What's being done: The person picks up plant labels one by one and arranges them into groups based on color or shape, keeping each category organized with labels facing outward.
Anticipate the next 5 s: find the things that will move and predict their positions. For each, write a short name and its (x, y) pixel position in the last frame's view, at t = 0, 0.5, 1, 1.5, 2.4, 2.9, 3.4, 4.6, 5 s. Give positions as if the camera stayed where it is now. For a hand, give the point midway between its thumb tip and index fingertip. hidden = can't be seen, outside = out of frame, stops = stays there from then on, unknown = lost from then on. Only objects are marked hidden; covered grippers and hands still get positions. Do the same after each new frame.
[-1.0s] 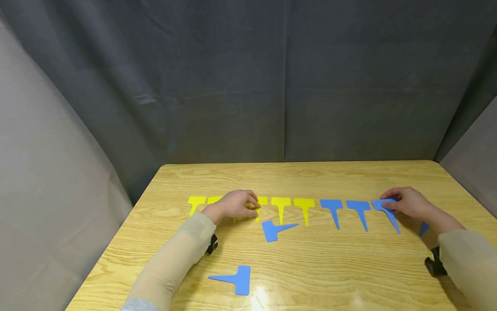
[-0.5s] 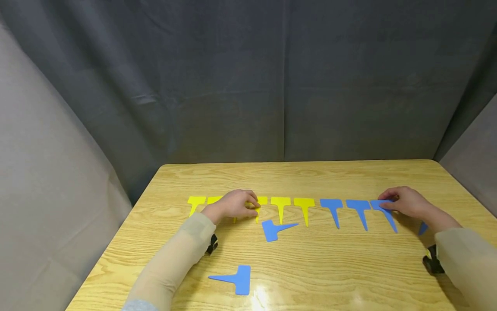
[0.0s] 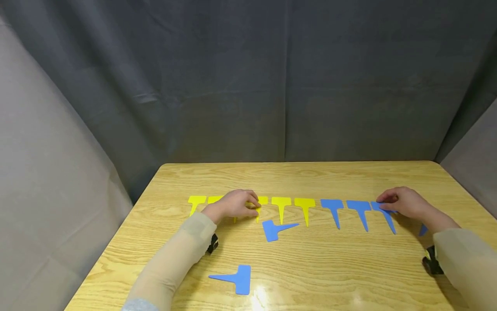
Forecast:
blue T-shaped plant label: (425, 227) (425, 227) (425, 227) (425, 227) (430, 218) (431, 217) (433, 217) (412, 211) (412, 211)
right hand: (382, 203) (381, 203) (387, 195) (404, 204) (434, 218) unknown

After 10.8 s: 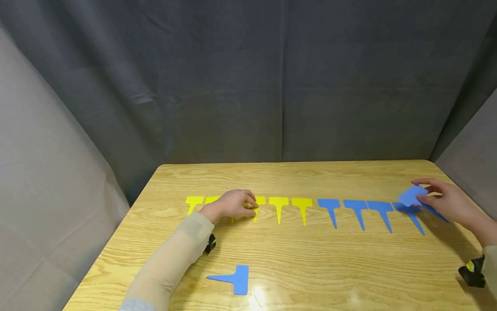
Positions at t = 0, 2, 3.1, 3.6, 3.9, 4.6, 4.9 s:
blue T-shaped plant label: (415, 198) hidden (436, 210) stops

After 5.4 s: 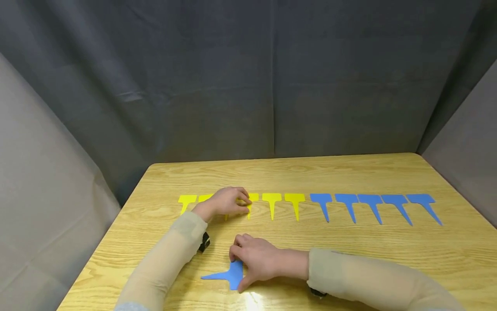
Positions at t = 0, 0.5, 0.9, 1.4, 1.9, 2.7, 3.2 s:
blue T-shaped plant label: (232, 276) (248, 269) (246, 268) (253, 266) (261, 267) (277, 244) hidden
right hand: (244, 274) (256, 262) (255, 264) (259, 262) (264, 264) (280, 236) unknown

